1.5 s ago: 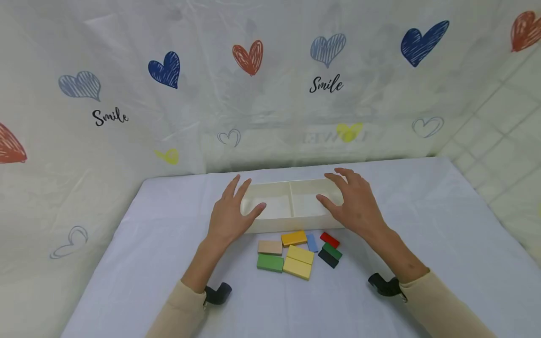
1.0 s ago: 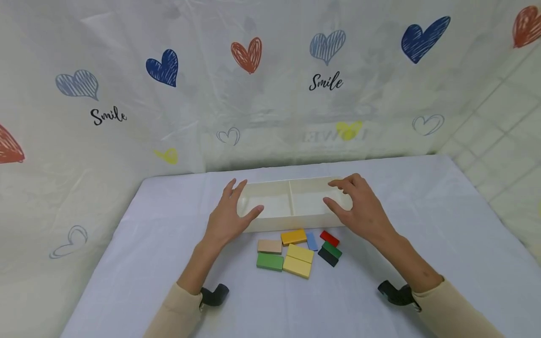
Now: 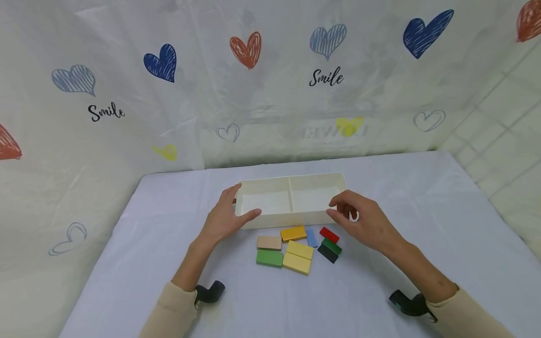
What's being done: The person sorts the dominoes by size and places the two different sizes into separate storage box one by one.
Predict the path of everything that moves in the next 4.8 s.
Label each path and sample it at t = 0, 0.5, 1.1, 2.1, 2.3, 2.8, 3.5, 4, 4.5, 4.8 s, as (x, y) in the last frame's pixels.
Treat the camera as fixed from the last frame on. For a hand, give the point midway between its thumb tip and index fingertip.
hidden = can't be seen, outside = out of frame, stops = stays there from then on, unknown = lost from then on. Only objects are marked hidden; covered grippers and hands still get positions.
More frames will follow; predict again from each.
small red domino: (330, 235) (330, 235) (330, 235) (330, 236) (330, 236) (333, 239) (332, 237) (333, 235) (330, 227) (332, 220)
right hand: (338, 213) (334, 225) (330, 232) (335, 241) (337, 241) (341, 242) (341, 241) (339, 239) (338, 231) (338, 226)

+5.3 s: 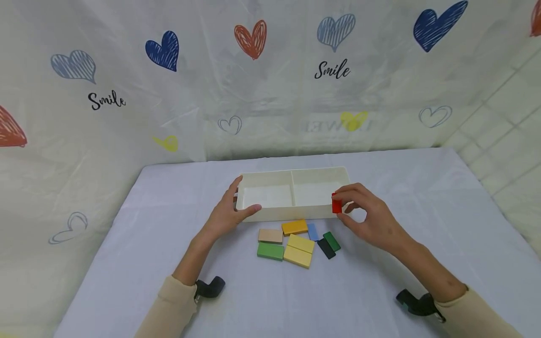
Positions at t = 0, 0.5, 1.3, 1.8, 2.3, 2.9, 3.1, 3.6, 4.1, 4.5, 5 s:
small red domino: (336, 204) (337, 196) (340, 187) (345, 189) (348, 193) (339, 201) stops
right hand: (343, 209) (344, 200) (348, 189) (351, 191) (356, 195) (357, 197) (358, 197) (354, 201) (353, 211) (351, 218) (344, 228)

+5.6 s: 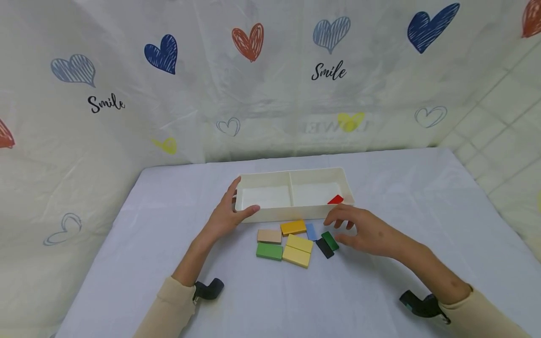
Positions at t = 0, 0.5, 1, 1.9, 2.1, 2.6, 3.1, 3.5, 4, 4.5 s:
small dark green domino: (330, 241) (330, 241) (329, 241) (330, 241) (331, 241) (330, 241) (328, 239) (328, 237) (327, 233) (327, 229)
right hand: (339, 233) (338, 236) (337, 240) (335, 245) (335, 245) (335, 245) (334, 242) (333, 241) (334, 237) (333, 234)

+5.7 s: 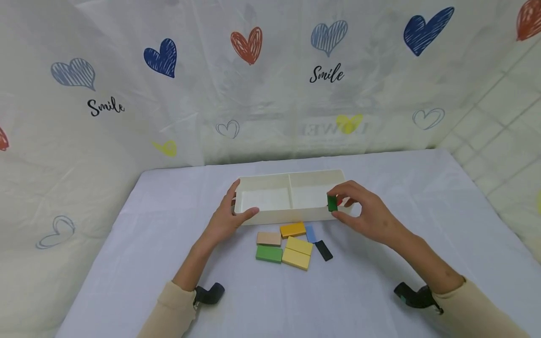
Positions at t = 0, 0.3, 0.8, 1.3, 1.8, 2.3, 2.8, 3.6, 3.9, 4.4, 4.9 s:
small dark green domino: (332, 203) (333, 200) (334, 197) (332, 193) (332, 190) (317, 201) stops
right hand: (339, 206) (340, 204) (339, 199) (337, 197) (337, 193) (340, 188) (339, 194) (337, 207) (335, 211) (333, 218) (332, 224)

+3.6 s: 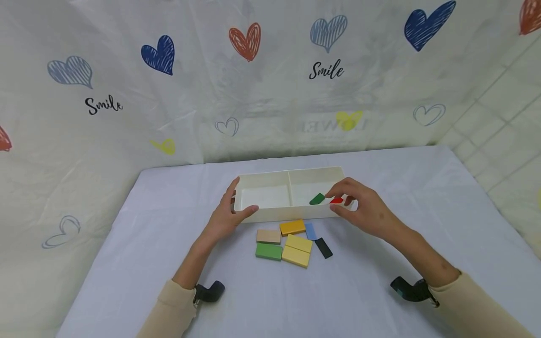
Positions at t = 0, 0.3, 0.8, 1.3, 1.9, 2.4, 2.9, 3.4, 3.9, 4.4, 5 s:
right hand: (336, 205) (334, 210) (332, 216) (332, 222) (332, 234) (330, 244) (329, 247) (328, 252) (328, 252) (328, 251) (324, 244)

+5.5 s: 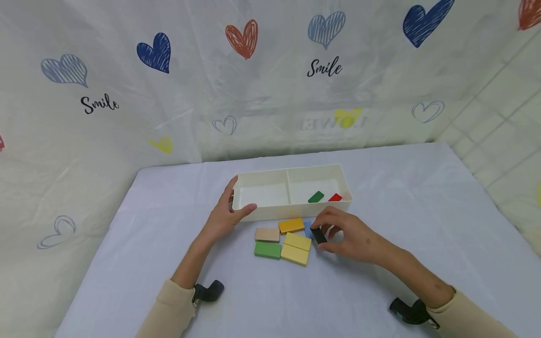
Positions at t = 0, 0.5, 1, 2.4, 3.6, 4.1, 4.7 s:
small black domino: (319, 236) (316, 226) (319, 216) (315, 192) (296, 203) stops
right hand: (322, 240) (321, 231) (322, 221) (320, 198) (321, 195) (317, 202) (315, 212)

